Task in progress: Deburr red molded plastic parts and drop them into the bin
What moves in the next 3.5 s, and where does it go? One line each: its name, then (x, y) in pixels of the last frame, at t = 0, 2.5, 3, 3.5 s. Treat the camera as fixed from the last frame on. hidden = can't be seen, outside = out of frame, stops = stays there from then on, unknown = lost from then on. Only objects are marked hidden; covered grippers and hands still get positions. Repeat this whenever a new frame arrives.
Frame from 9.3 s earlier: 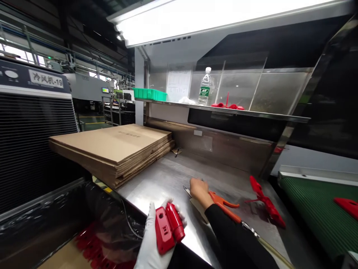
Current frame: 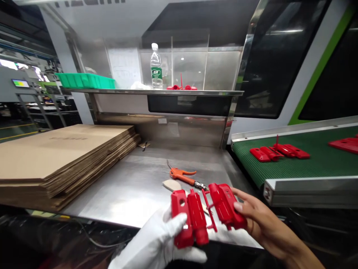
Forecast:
red molded plastic part: (189, 218) hidden (174, 228) (163, 208)
red molded plastic part: (227, 205) (206, 176) stops

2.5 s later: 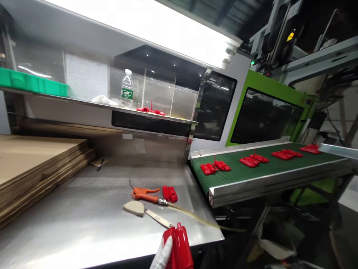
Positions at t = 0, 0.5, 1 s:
red molded plastic part: hidden (137, 250) (126, 234)

